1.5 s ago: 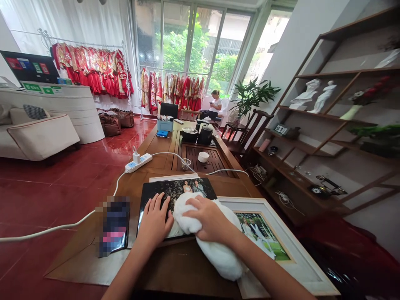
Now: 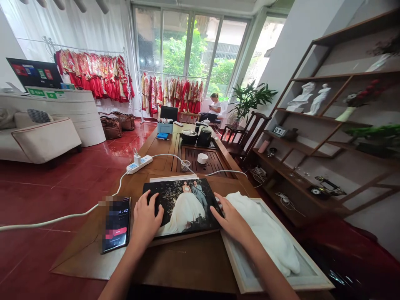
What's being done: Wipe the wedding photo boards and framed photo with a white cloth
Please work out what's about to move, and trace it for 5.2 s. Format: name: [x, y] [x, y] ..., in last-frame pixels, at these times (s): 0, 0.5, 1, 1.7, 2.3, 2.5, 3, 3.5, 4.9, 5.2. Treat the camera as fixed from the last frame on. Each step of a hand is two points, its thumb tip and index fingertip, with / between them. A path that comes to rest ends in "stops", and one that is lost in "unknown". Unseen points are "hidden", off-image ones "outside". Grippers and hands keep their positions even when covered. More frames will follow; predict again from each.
dark wedding photo board with white back: [182, 208] [180, 207] [180, 200] [186, 193] [182, 197] [180, 197] [216, 182] [187, 201] [180, 203] [180, 204]
left hand: [159, 205]/[158, 195] [152, 205]/[145, 192] [147, 199]/[137, 184] [143, 201]/[128, 188] [144, 201]/[127, 183] [147, 198]/[131, 176] [157, 199]/[156, 184] [154, 198]/[141, 186] unknown
right hand: [214, 208]/[214, 194] [211, 203]/[211, 194] [218, 198]/[219, 186] [190, 225]/[187, 202] [188, 209]/[176, 199] [192, 210]/[181, 197] [218, 196]/[224, 187] [200, 206]/[198, 194] [211, 197]/[212, 203] [210, 197]/[213, 204]

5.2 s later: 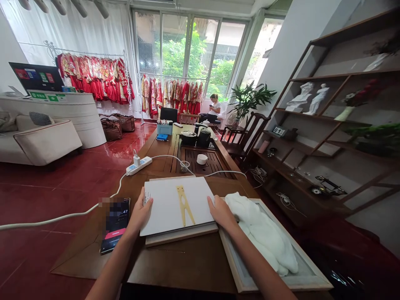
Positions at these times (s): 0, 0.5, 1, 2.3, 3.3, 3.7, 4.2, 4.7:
white cloth: [262, 232] [259, 233] [256, 232] [208, 205] [214, 205] [224, 228] [217, 219] [216, 225]
left hand: [153, 197]/[149, 188] [158, 200]/[157, 189] [181, 212]/[175, 197] stops
right hand: [209, 198]/[211, 204] [229, 200]/[237, 189] [246, 215]/[240, 199] [195, 190]/[191, 177] [203, 188]/[197, 178] [213, 213]/[200, 197] [207, 200]/[197, 188] [204, 213]/[194, 198]

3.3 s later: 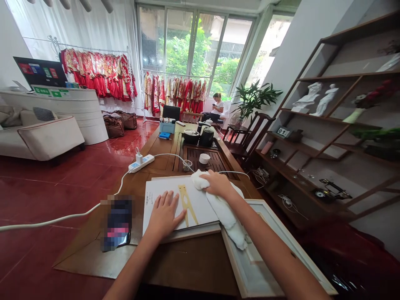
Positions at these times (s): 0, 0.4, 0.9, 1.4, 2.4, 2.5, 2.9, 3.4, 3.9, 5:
white cloth: [220, 207] [231, 232] [224, 221] [223, 227] [215, 214] [215, 214] [215, 211] [196, 212] [194, 213] [194, 216]
left hand: [184, 211]/[179, 196] [184, 211]/[179, 196] [184, 212]/[180, 197] [184, 211]/[180, 196] [166, 199]/[163, 190] [155, 197]/[151, 189] [152, 204]/[151, 195] [164, 214]/[162, 201] stops
right hand: [207, 188]/[201, 178] [217, 214]/[204, 198] [211, 201]/[201, 188] [208, 214]/[198, 199] [200, 196]/[195, 182] [200, 196]/[195, 182] [201, 193]/[195, 176] [181, 207]/[170, 196] [181, 208]/[169, 198] [187, 216]/[171, 204]

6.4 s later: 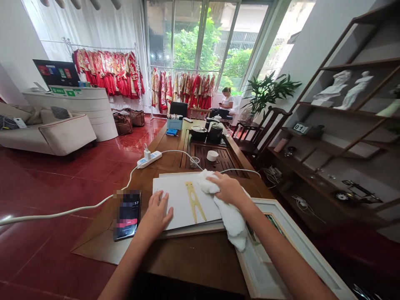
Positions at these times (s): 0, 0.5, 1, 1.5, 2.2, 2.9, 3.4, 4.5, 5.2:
white cloth: [226, 208] [209, 223] [217, 219] [223, 214] [220, 217] [225, 235] [227, 220] [215, 216] [215, 211]
right hand: [219, 194]/[206, 180] [203, 225]/[184, 210] [208, 209]/[193, 195] [215, 200]/[201, 186] [210, 204]/[197, 191] [219, 227]/[200, 208] [216, 200]/[203, 186] [203, 185]/[205, 172] [270, 278]/[268, 242]

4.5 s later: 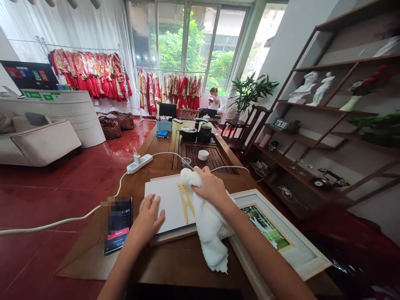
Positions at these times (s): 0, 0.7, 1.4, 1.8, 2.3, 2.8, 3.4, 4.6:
white cloth: [208, 215] [208, 211] [208, 211] [208, 211] [208, 211] [210, 214] [206, 216] [248, 217]
dark wedding photo board with white back: [178, 203] [178, 203] [178, 203] [178, 203] [178, 203] [178, 203] [181, 203] [187, 204]
white framed photo: [264, 227] [260, 229] [256, 216] [250, 204] [252, 200] [257, 207] stops
left hand: [161, 211]/[161, 199] [163, 211]/[162, 198] [163, 212]/[162, 199] [164, 212]/[164, 200] [164, 212]/[163, 199] [163, 212]/[163, 198] [158, 205]/[148, 192] [159, 202]/[148, 192]
right hand: [194, 186]/[195, 172] [261, 270]/[257, 236] [244, 254]/[241, 228] [233, 233]/[236, 217] [237, 225]/[236, 210] [193, 197]/[196, 176] [199, 198]/[195, 180] [264, 207]/[276, 196]

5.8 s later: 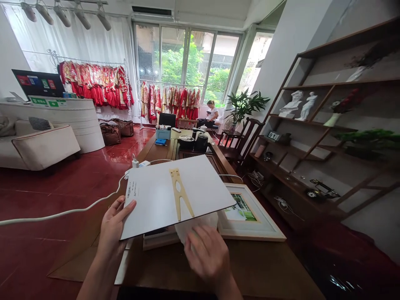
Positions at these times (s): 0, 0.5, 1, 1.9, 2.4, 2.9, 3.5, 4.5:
dark wedding photo board with white back: [176, 194] [189, 194] [258, 171] [258, 212] [250, 206] [248, 207] [246, 208] [241, 208]
left hand: [136, 202]/[127, 199] [156, 199]/[142, 200] [184, 191]/[182, 182] [254, 235]/[242, 228] [253, 235]/[247, 238] [252, 234]/[248, 240] [253, 237]/[252, 240] [283, 246]/[283, 246]
right hand: [190, 235]/[182, 223] [192, 209]/[182, 198] [250, 193]/[255, 187] [264, 197]/[261, 197] [249, 191]/[249, 193] [246, 194]/[248, 196] [246, 194]/[246, 194] [247, 197]/[245, 192]

